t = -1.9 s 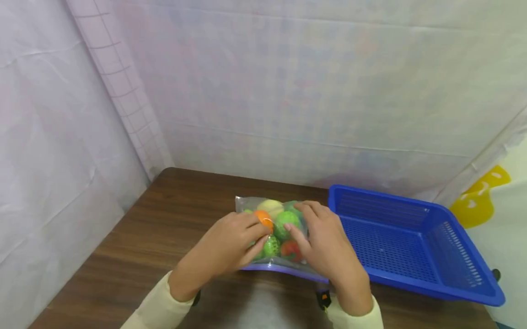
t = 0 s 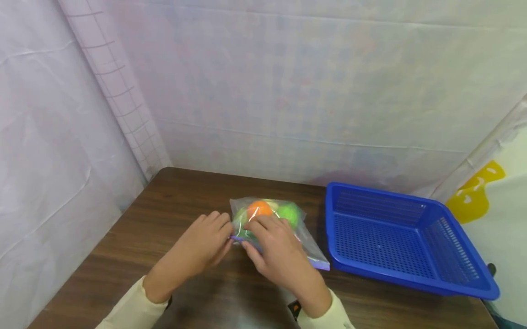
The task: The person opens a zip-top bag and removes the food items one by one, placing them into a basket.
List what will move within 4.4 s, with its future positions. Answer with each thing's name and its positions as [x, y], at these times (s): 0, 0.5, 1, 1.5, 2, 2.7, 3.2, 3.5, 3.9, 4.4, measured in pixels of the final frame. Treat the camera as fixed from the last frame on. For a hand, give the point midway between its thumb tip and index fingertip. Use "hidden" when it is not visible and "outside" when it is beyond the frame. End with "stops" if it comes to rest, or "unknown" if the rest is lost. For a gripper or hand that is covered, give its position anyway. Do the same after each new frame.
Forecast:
clear zip-top bag with purple seal: [276, 230] [282, 224] [281, 224] [279, 224] [278, 224] [273, 223] [271, 223] [271, 223] [269, 223] [266, 222]
left hand: [229, 235] [235, 222] [236, 226] [236, 230] [237, 229] [234, 225] [233, 222] [231, 220] [229, 217] [226, 215]
right hand: [241, 236] [235, 222] [237, 221] [241, 224] [244, 223] [250, 221] [255, 221] [257, 220] [262, 217] [266, 216]

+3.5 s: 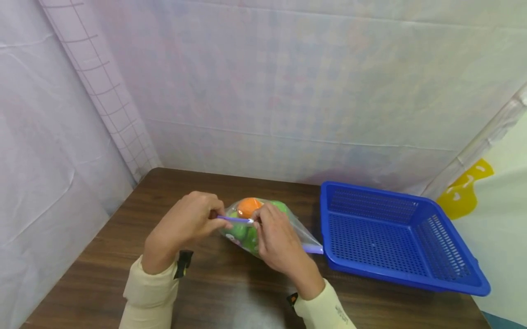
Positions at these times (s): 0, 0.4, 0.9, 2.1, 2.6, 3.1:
clear zip-top bag with purple seal: [266, 226] [264, 225] [261, 224] [252, 220] [250, 219] [249, 216]
left hand: [225, 223] [223, 220] [220, 218] [212, 212] [205, 211] [201, 209]
right hand: [252, 222] [256, 219] [261, 218] [281, 212] [290, 210] [303, 208]

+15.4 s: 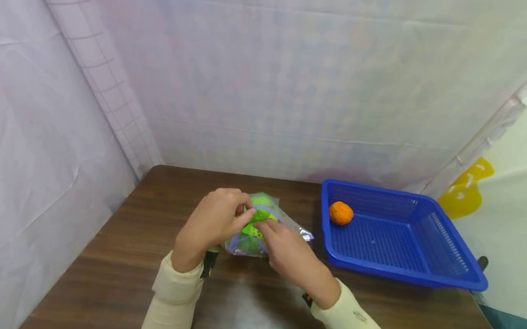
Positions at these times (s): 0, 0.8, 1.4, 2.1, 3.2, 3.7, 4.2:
red and yellow peach: hidden hidden hidden [269, 244] [262, 240] [264, 248] [287, 235]
left hand: [250, 211] [255, 216] [258, 220] [255, 218] [252, 217] stops
right hand: [260, 233] [262, 241] [268, 243] [269, 247] [258, 243] [257, 251] [280, 236]

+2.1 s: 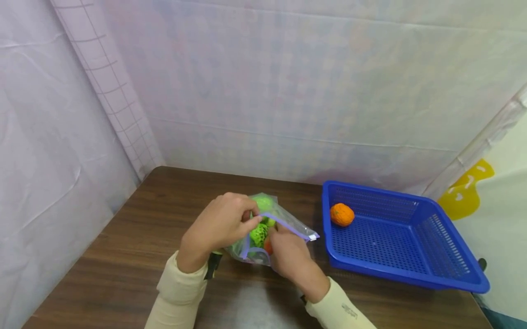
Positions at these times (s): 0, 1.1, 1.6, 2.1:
red and yellow peach: [270, 245] [264, 241] [265, 250] [288, 236]
right hand: [271, 249] [259, 244] [258, 252] [282, 237]

